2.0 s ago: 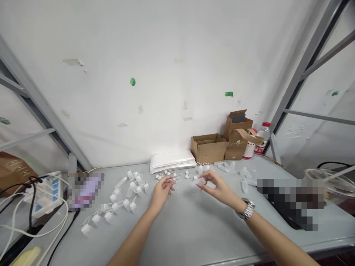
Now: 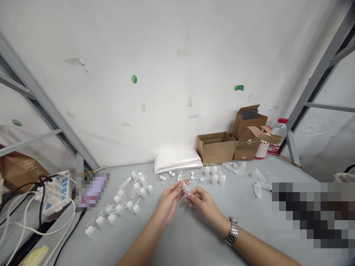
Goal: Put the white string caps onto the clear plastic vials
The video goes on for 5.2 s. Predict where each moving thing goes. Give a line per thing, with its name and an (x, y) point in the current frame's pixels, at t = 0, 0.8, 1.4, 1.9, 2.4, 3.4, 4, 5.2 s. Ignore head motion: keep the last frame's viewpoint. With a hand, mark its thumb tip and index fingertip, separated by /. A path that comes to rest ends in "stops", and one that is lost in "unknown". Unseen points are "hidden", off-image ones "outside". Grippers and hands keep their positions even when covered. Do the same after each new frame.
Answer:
thin translucent plastic strap: (181, 180) (175, 181) (179, 187) (181, 184) (183, 180) (183, 177) (184, 182) hidden

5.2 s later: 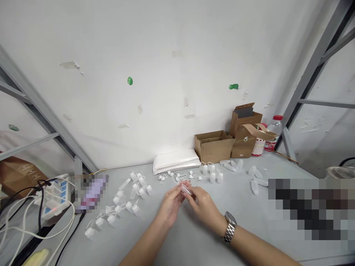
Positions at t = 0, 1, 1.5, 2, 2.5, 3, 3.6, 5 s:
clear plastic vial: (186, 191) (187, 190) (187, 190) (186, 191) (188, 191) (188, 189) (187, 195) (194, 180)
thin translucent plastic strap: hidden hidden (182, 180) (181, 185) (183, 183) (180, 175) (182, 182) (190, 168)
left hand: (181, 184)/(186, 182) (185, 186)/(190, 183) (185, 186)/(186, 177) (184, 186)/(186, 184) (184, 187)/(190, 190) (184, 186)/(183, 181) (185, 184)/(191, 187) (177, 183)/(181, 179)
right hand: (185, 193)/(184, 194) (187, 188)/(188, 199) (189, 187)/(189, 199) (187, 188)/(184, 195) (189, 188)/(189, 201) (191, 184)/(186, 196) (188, 189)/(187, 200) (198, 176)/(192, 186)

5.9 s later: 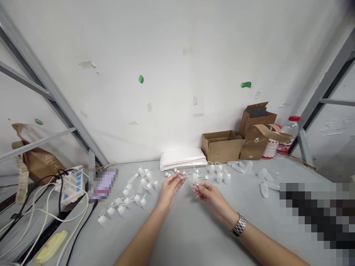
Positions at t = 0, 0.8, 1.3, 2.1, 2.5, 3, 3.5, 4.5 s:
clear plastic vial: (196, 182) (190, 190) (192, 189) (193, 187) (192, 187) (195, 182) stops
thin translucent plastic strap: (195, 170) (184, 179) hidden hidden hidden (187, 185) (186, 182) (187, 180)
small white cap: (181, 177) (186, 182) (188, 184) (188, 182) (187, 182) (190, 178) stops
left hand: (181, 177)/(181, 174) (186, 179)/(189, 181) (188, 181)/(191, 183) (187, 180)/(189, 177) (187, 180)/(189, 179) (188, 180)/(193, 181) (185, 181)/(188, 187) (185, 180)/(189, 186)
right hand: (197, 184)/(196, 188) (190, 193)/(191, 195) (192, 192)/(195, 197) (197, 182)/(194, 192) (195, 186)/(193, 192) (197, 184)/(197, 189) (198, 185)/(199, 187) (201, 182)/(200, 188)

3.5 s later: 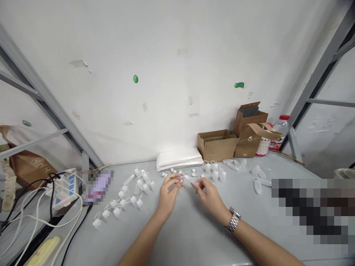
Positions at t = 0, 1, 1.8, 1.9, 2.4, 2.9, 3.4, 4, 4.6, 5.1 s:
clear plastic vial: (191, 181) (192, 180) (191, 183) (191, 183) (189, 187) (187, 189) (188, 188) (191, 182) (190, 183) (188, 187)
left hand: (181, 180)/(184, 187) (182, 179)/(185, 185) (179, 177)/(184, 176) (179, 177)/(183, 177) (183, 180)/(186, 179) (182, 180)/(185, 182) (183, 181)/(186, 181) (177, 175)/(182, 175) (174, 176)/(175, 170) (175, 177)/(181, 170)
right hand: (194, 184)/(196, 186) (197, 181)/(196, 187) (195, 181)/(191, 193) (196, 180)/(192, 192) (193, 183)/(190, 194) (190, 189)/(188, 202) (191, 186)/(190, 199) (192, 186)/(192, 186) (192, 187)/(193, 186) (191, 192)/(191, 189)

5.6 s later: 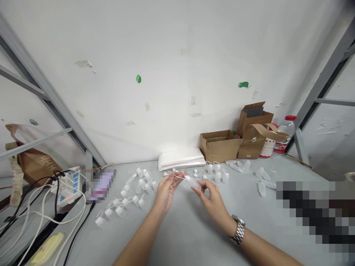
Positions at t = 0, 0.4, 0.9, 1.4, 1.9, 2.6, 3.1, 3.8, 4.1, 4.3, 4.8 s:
thin translucent plastic strap: (180, 177) (180, 179) (179, 182) (179, 183) (181, 181) (183, 179) (179, 182) (180, 181) (180, 181) (181, 182) (182, 187)
left hand: (174, 173)/(180, 173) (178, 177)/(179, 176) (178, 180)/(181, 180) (179, 182)/(181, 181) (183, 181)/(184, 180) (175, 174)/(178, 174) (179, 177)/(182, 177) (179, 177)/(181, 177) (180, 177)/(182, 178) (180, 177)/(182, 177) (183, 180)/(185, 179)

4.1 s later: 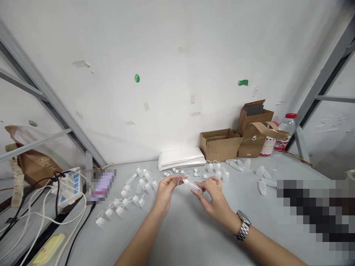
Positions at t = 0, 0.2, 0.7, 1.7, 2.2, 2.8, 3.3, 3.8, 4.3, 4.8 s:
clear plastic vial: (193, 185) (193, 186) (193, 185) (194, 190) (247, 168) (247, 170) (238, 167) stops
thin translucent plastic strap: (180, 181) (181, 181) (183, 187) (185, 189) (237, 163) hidden hidden hidden hidden hidden
small white cap: (186, 182) (186, 182) (187, 184) (190, 188) (242, 164) (240, 165) hidden hidden hidden hidden
clear plastic vial: (262, 188) (262, 188) (262, 188) (262, 188) hidden hidden (261, 190) (204, 182) (199, 179) (198, 182)
left hand: (180, 176)/(182, 177) (180, 176)/(182, 177) (183, 180)/(185, 179) (185, 182)/(187, 183) (183, 178)/(185, 177) (180, 176)/(180, 174) (188, 190)/(191, 183) (186, 183)/(187, 178) (181, 181)/(182, 178) (178, 180)/(176, 177)
right hand: (197, 191)/(195, 188) (197, 191)/(195, 187) (198, 189)/(195, 185) (192, 192)/(190, 185) (236, 168)/(241, 174) (247, 174)/(243, 167) (265, 191)/(259, 196) (202, 178)/(201, 181) (200, 174)/(198, 178) (199, 177)/(196, 180)

